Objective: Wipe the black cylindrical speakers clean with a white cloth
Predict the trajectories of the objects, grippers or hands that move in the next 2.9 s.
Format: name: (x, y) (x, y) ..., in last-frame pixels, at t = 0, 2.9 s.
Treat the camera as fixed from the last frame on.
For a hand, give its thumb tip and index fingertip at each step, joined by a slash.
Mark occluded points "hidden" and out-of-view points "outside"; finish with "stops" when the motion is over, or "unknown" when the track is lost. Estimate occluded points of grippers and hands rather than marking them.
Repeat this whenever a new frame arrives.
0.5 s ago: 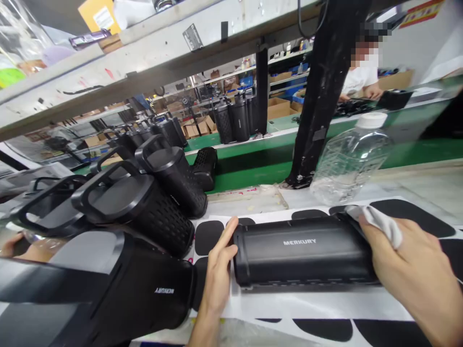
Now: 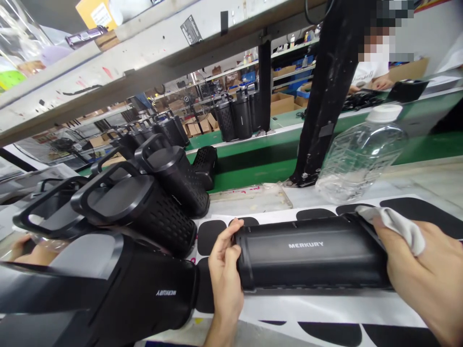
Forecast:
white cloth: (396, 226) (252, 255)
left hand: (237, 245)/(238, 226) (254, 289)/(236, 250)
right hand: (373, 223)/(363, 228) (253, 308)/(239, 257)

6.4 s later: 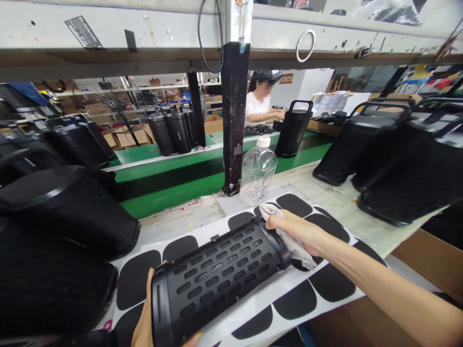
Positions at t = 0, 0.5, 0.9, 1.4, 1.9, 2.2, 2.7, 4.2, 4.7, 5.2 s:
black cylindrical speaker with handle: (221, 278) (235, 290) (240, 280) (221, 267) (223, 264) (215, 276) (214, 277) (211, 281) stops
white cloth: (288, 236) (304, 211) (286, 222) (252, 241) (200, 282) (289, 209) (339, 290) (280, 235) (282, 236) (282, 238)
right hand: (265, 224)/(269, 223) (292, 196)/(292, 203) unknown

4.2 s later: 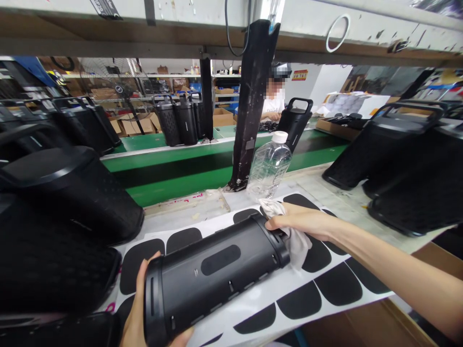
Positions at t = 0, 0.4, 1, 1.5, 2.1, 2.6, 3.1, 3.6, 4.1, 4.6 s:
black cylindrical speaker with handle: (217, 275) (216, 275) (217, 275) (217, 275) (217, 276) (225, 267) (223, 266) (223, 265) (214, 267) (225, 271)
white cloth: (291, 234) (292, 236) (293, 238) (293, 238) (293, 238) (290, 234) (228, 275) (305, 229) (287, 227) (286, 221)
right hand: (268, 228)/(272, 223) (268, 228)/(269, 223) (268, 230)/(266, 226) (267, 230)/(270, 228) (269, 230)/(271, 229) (261, 202)/(268, 213) (168, 319)/(164, 275) (300, 198)/(304, 219) (276, 217)/(282, 225) (278, 226)/(275, 215)

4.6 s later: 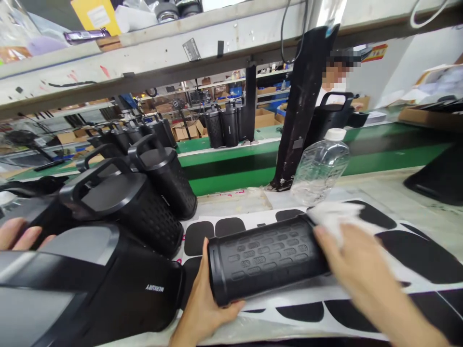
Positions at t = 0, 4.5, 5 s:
black cylindrical speaker with handle: (269, 258) (235, 203) (238, 219)
white cloth: (344, 222) (290, 213) (303, 216)
left hand: (234, 295)/(203, 240) (264, 229)/(207, 192) (252, 226)/(205, 186)
right hand: (332, 224)/(328, 216) (291, 274)/(261, 238) (308, 203)/(308, 232)

